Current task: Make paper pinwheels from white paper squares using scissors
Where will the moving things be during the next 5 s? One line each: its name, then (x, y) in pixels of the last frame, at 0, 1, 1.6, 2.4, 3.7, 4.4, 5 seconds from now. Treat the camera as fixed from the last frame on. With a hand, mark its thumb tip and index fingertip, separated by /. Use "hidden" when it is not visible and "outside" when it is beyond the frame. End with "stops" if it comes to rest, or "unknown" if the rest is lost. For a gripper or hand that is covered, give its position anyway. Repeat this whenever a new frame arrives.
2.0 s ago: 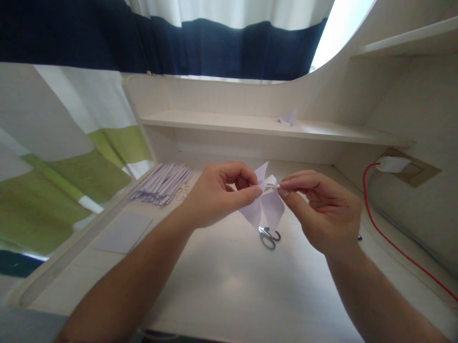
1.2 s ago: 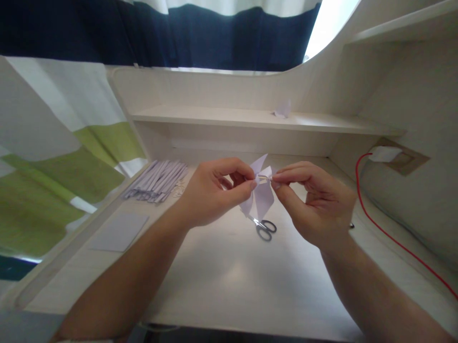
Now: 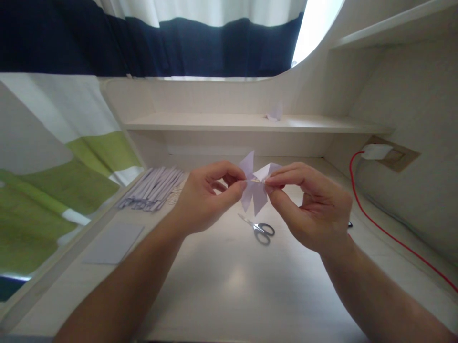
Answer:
left hand: (246, 184)/(246, 187) (250, 189)/(249, 191) stops

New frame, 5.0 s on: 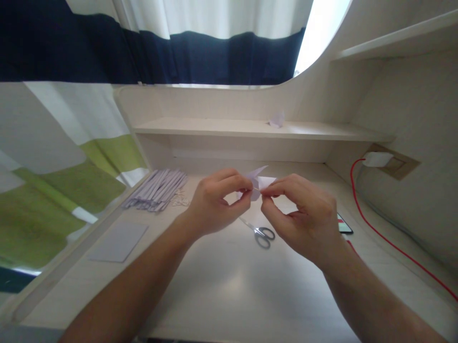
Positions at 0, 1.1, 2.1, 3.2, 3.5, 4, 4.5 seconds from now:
white paper pinwheel: (255, 184) (247, 173) (250, 181) (248, 188) (247, 185) (251, 182) (251, 187)
small thin pin: (260, 191) (258, 184) (266, 181) (265, 192) (267, 190) stops
left hand: (248, 192)/(252, 195) (244, 188)/(255, 177) (231, 180)/(243, 176) (234, 183)/(242, 183) (232, 183)/(240, 175) (231, 193)/(237, 189) (245, 185)/(242, 189)
right hand: (269, 197)/(265, 199) (257, 189)/(263, 188) (264, 187)/(269, 185) (263, 195)/(270, 194) (264, 194)/(272, 192) (270, 193)/(278, 191) (269, 193)/(277, 190)

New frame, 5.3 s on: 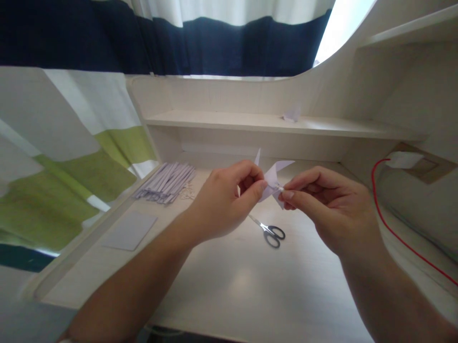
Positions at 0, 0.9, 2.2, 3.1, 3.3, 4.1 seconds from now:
white paper pinwheel: (270, 183) (268, 197) (269, 207) (272, 202) stops
small thin pin: (281, 189) (277, 194) stops
left hand: (265, 186)/(262, 190) (260, 191)/(259, 198) (263, 197)/(261, 208) (265, 199)/(264, 204) (265, 201)/(266, 204) (267, 205)/(262, 203)
right hand: (281, 193)/(287, 192) (281, 191)/(276, 192) (284, 196)/(277, 198) stops

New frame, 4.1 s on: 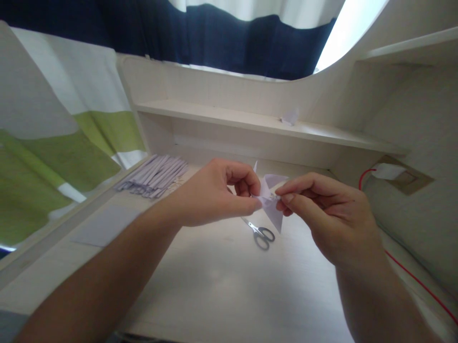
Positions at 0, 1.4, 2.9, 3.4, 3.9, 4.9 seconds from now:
left hand: (263, 205)/(257, 202) (258, 201)/(258, 203) stops

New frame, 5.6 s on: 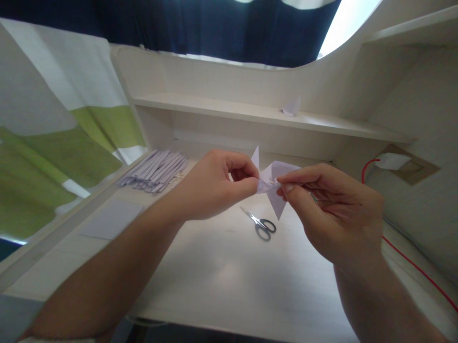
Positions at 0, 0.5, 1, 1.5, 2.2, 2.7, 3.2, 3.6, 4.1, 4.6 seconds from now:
white paper pinwheel: (270, 184) (270, 186) (268, 187) (265, 180) (274, 156) (270, 155) (260, 177) (271, 182) (285, 178) (294, 181)
small thin pin: (276, 183) (275, 185) (272, 187) (268, 185) (273, 173) hidden hidden hidden hidden hidden
left hand: (262, 184)/(258, 190) (259, 188)/(260, 193) (258, 187)/(260, 194) (255, 183)/(259, 188) (258, 172)/(264, 172) (231, 150)/(247, 138) (262, 167)/(260, 163) (272, 176)/(266, 169) (279, 183)/(274, 174) (286, 194)/(278, 175)
right hand: (285, 189)/(280, 183) (285, 191)/(278, 187) (283, 193)/(275, 190) (277, 193)/(271, 191) (276, 188)/(277, 181) (283, 186)/(286, 181) (279, 193)/(278, 189) (285, 191)/(285, 186) (287, 188)/(297, 181) (298, 182)/(304, 179)

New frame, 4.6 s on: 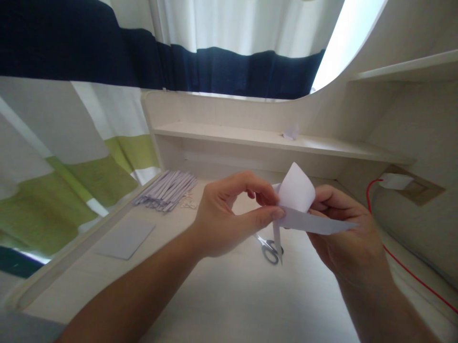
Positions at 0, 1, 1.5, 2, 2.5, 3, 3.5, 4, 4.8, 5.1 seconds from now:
white paper pinwheel: (293, 208) (290, 206) (292, 202) (288, 205) (288, 207) (285, 208) (283, 207) (281, 208) (284, 209) (287, 208)
left hand: (288, 220)/(279, 204) (288, 216)/(281, 197) (283, 223)/(281, 194) (279, 196)/(282, 192) (284, 201)/(279, 194) (280, 199)/(278, 196) (274, 197)/(274, 193) (273, 194)/(271, 192) (279, 196)/(273, 191) (283, 197)/(279, 193)
right hand: (298, 209)/(303, 206) (298, 219)/(298, 220) (304, 216)/(307, 217) (308, 213)/(308, 217) (306, 213)/(307, 221) (303, 213)/(305, 221) (307, 213)/(307, 224) stops

